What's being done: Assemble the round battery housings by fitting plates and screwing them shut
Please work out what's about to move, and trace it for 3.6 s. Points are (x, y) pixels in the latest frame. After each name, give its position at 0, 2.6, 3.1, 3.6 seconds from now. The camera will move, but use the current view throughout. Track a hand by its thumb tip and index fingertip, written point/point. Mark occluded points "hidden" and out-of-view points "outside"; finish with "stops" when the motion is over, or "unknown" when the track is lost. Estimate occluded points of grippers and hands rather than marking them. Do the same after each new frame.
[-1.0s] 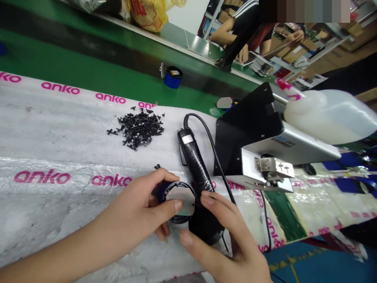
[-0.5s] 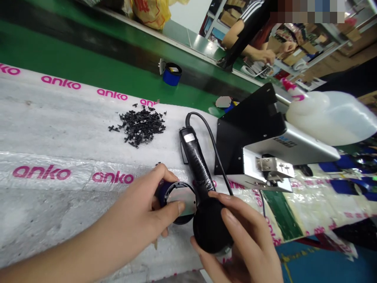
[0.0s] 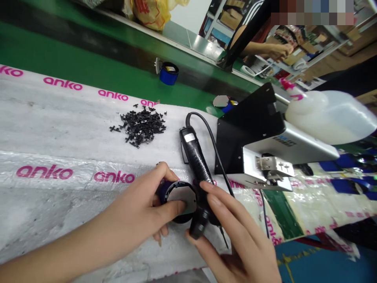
round black cover: (199, 222) (184, 202) (184, 203) (188, 199)
left hand: (188, 198)/(177, 187) (192, 207)/(196, 186) (188, 209)/(198, 194) (182, 204)/(193, 178)

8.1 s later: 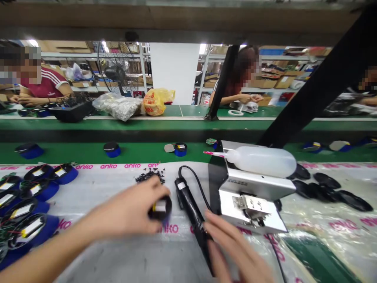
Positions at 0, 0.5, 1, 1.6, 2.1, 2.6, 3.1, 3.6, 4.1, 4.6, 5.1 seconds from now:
round blue battery housing: (160, 208) (175, 246) (169, 240) (167, 239) (166, 242) (163, 238) (168, 233) (171, 235) (171, 242) (174, 243) (174, 243)
white glue bottle with pink nozzle: (259, 161) (260, 162) (245, 236) (239, 241) (273, 156) (257, 163) stops
green circuit board with grey back: hidden hidden hidden hidden hidden (147, 234) (167, 224) (172, 230) (159, 229) (154, 226) (173, 224)
left hand: (158, 217)/(168, 198) (164, 281)/(184, 219) (171, 264)/(184, 227) (169, 265)/(184, 228) (167, 263)/(183, 228) (149, 201)/(154, 198) (133, 188)/(136, 189) (143, 193)/(147, 194) (167, 215)/(173, 220) (160, 210)/(162, 220) (161, 223)/(172, 229)
right hand: (223, 241)/(213, 222) (272, 167)/(281, 141) (279, 240)/(267, 197) (277, 255)/(267, 214) (303, 139)/(304, 156) (179, 236)/(168, 218) (178, 236)/(166, 234) (177, 244)/(176, 235) (156, 247)/(160, 224) (164, 224)/(158, 223) (185, 221)/(172, 214)

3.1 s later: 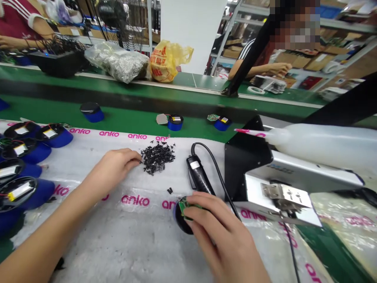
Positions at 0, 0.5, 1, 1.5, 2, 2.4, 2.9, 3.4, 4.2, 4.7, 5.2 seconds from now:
round blue battery housing: (185, 215) (186, 216) (188, 225) stops
green circuit board with grey back: (187, 208) (191, 213) (176, 212) (172, 209) (194, 207) (195, 212) (185, 205) (183, 207) (190, 200) (197, 199) (189, 217)
left hand: (139, 160)/(142, 162) (153, 167)/(157, 169) (182, 195)/(189, 201) (176, 190)/(178, 201) (179, 205)/(193, 214) (178, 214)/(193, 216) (168, 191)/(173, 192) (178, 182)/(178, 185) (185, 198)/(179, 196) (186, 208)/(182, 206) (181, 194)/(180, 191)
right hand: (197, 220)/(183, 216) (195, 227)/(193, 217) (171, 229)/(177, 205) (183, 206)/(176, 205) (202, 203)/(188, 194) (200, 206)/(189, 194) (196, 209)/(191, 197) (192, 216)/(189, 212) (195, 203)/(186, 196) (199, 196)/(196, 183) (199, 209)/(190, 199)

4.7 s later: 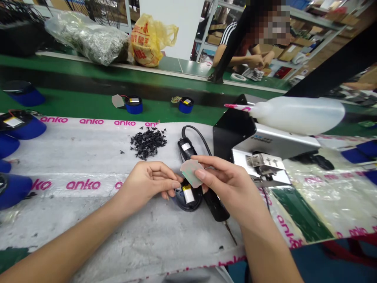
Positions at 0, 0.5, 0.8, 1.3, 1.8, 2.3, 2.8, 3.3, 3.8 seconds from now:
round blue battery housing: (188, 194) (188, 194) (188, 194) (188, 194) (188, 194) (181, 193) (178, 191) (181, 188) (177, 188)
green circuit board with grey back: (192, 172) (186, 187) (183, 184) (183, 183) (180, 182) (196, 193) (193, 202) (191, 203) (182, 190)
left hand: (182, 183)/(178, 182) (177, 169)/(175, 168) (173, 163)/(173, 159) (175, 170)/(178, 168) (176, 171)/(179, 164) (187, 211)/(191, 161) (180, 209)/(189, 171) (186, 183)/(191, 180) (178, 194)/(190, 173)
right hand: (193, 170)/(189, 160) (194, 180)/(185, 173) (193, 183)/(184, 172) (193, 182)/(179, 172) (184, 189)/(178, 169) (198, 198)/(186, 180) (193, 210)/(196, 190) (194, 210)/(190, 189) (185, 197)/(179, 190)

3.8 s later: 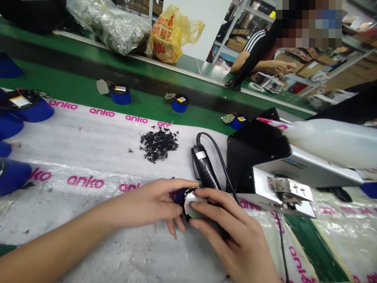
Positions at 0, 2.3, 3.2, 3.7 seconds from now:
round blue battery housing: (188, 204) (199, 207) (191, 207) (190, 209)
round black cover: hidden (328, 259) (228, 230) (226, 231)
left hand: (189, 210)/(202, 186) (213, 205)/(200, 191) (197, 205)/(195, 197) (197, 207)/(193, 197)
right hand: (197, 215)/(191, 206) (321, 255)/(320, 227) (215, 235)/(212, 204) (215, 230)/(213, 199)

